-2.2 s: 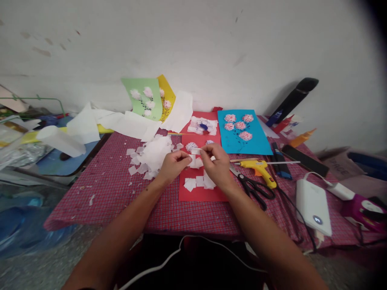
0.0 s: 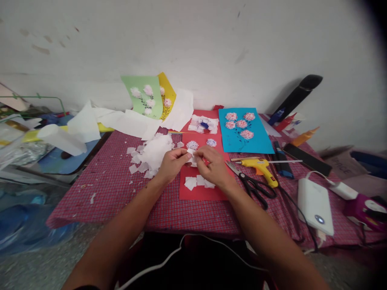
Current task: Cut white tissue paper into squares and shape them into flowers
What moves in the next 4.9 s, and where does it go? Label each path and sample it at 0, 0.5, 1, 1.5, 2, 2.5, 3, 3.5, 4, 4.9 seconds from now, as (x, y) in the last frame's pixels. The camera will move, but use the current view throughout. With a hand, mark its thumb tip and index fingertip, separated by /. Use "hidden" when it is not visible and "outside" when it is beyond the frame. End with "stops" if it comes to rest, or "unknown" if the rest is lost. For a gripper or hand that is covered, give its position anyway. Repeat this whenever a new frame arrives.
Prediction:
thin white tissue square: hidden hidden (197, 150) (202, 149) (204, 145) (196, 162) hidden hidden hidden hidden
left hand: (192, 155)/(192, 157) (193, 158)/(193, 161) (190, 156)/(188, 161) (188, 157)/(187, 160) (188, 158)/(186, 162) (186, 152)/(183, 156) (190, 157)/(188, 160) (188, 155)/(185, 146) (192, 157)/(191, 149) (193, 156)/(189, 155)
right hand: (199, 157)/(194, 158) (197, 156)/(196, 160) (203, 149)/(203, 154) (207, 145)/(207, 151) (211, 143)/(209, 147) (201, 156)/(201, 157) (197, 151)/(198, 154) (200, 156)/(201, 158) (196, 154)/(201, 160) (195, 154)/(196, 148)

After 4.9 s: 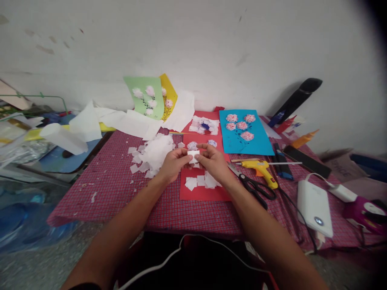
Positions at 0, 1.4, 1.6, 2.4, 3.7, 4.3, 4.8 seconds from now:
layered white tissue square: (193, 155) (191, 156) (192, 154) (191, 152) (184, 145) (192, 151) (194, 153)
thin white tissue square: hidden hidden hidden hidden (197, 155) (198, 163) hidden
left hand: (194, 157)/(190, 156) (189, 152)/(189, 151) (190, 155)/(190, 149) (193, 157)/(189, 149) (183, 150)/(177, 144) (191, 155)/(188, 148) (193, 160)/(193, 150)
right hand: (196, 155)/(197, 148) (195, 159)/(195, 161) (195, 157)/(196, 160) (194, 157)/(191, 156) (203, 151)/(202, 155) (199, 151)/(198, 150) (199, 154)/(198, 154)

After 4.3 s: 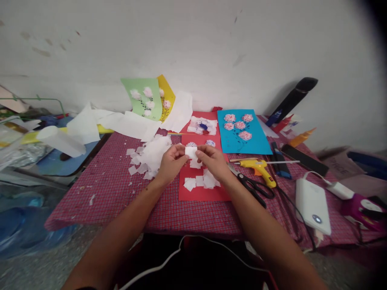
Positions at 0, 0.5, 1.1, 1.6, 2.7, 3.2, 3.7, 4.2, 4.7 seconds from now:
left hand: (189, 156)/(186, 149) (191, 161)/(191, 150) (192, 155)/(189, 151) (192, 154)/(190, 153) (192, 155)/(190, 155) (192, 156)/(191, 156) (192, 156)/(191, 154) (190, 153)/(190, 155) (192, 157)/(187, 154)
right hand: (197, 151)/(196, 150) (197, 155)/(196, 155) (193, 158)/(192, 155) (194, 155)/(191, 158) (194, 155)/(193, 160) (193, 159)/(192, 158) stops

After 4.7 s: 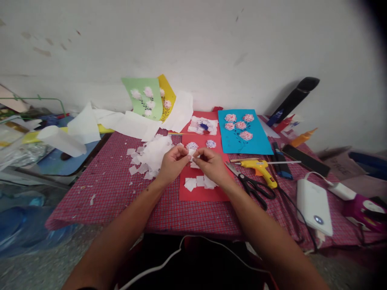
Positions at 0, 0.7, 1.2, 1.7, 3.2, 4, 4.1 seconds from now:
layered white tissue square: (191, 154) (191, 154) (193, 154) (193, 154) (187, 149) stops
left hand: (192, 157)/(188, 154) (192, 155)/(188, 155) (191, 158)/(194, 157) (191, 159)/(194, 157) (182, 147)/(182, 150) (179, 146)/(179, 149) (179, 146)/(179, 149)
right hand: (195, 159)/(194, 157) (195, 158)/(195, 159) (194, 158)/(195, 156) (195, 156)/(196, 158) (204, 155)/(205, 157) (206, 157)/(207, 160) (205, 158)/(205, 160)

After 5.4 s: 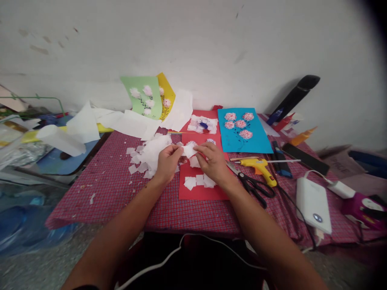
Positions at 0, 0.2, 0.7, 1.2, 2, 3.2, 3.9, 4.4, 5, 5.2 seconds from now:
layered white tissue square: (189, 150) (189, 151) (189, 152) (188, 151) (186, 150) (193, 150) (194, 152) (194, 156) stops
thin white tissue square: hidden hidden (195, 147) (200, 143) (196, 162) stops
left hand: (185, 148)/(183, 151) (185, 148)/(185, 151) (188, 152)/(184, 151) (186, 152)/(183, 150) (184, 150)/(181, 148) (190, 154)/(190, 154) (188, 150)/(189, 149) (191, 153)/(191, 156) (194, 156)/(192, 155) (195, 158)/(193, 156)
right hand: (199, 154)/(193, 150) (198, 152)/(196, 155) (199, 148)/(200, 153) (205, 143)/(207, 148) (205, 159)/(199, 159) (198, 153)/(201, 155) (198, 155)/(200, 159) (199, 157)/(203, 161) (196, 156)/(199, 159) (195, 156)/(199, 161)

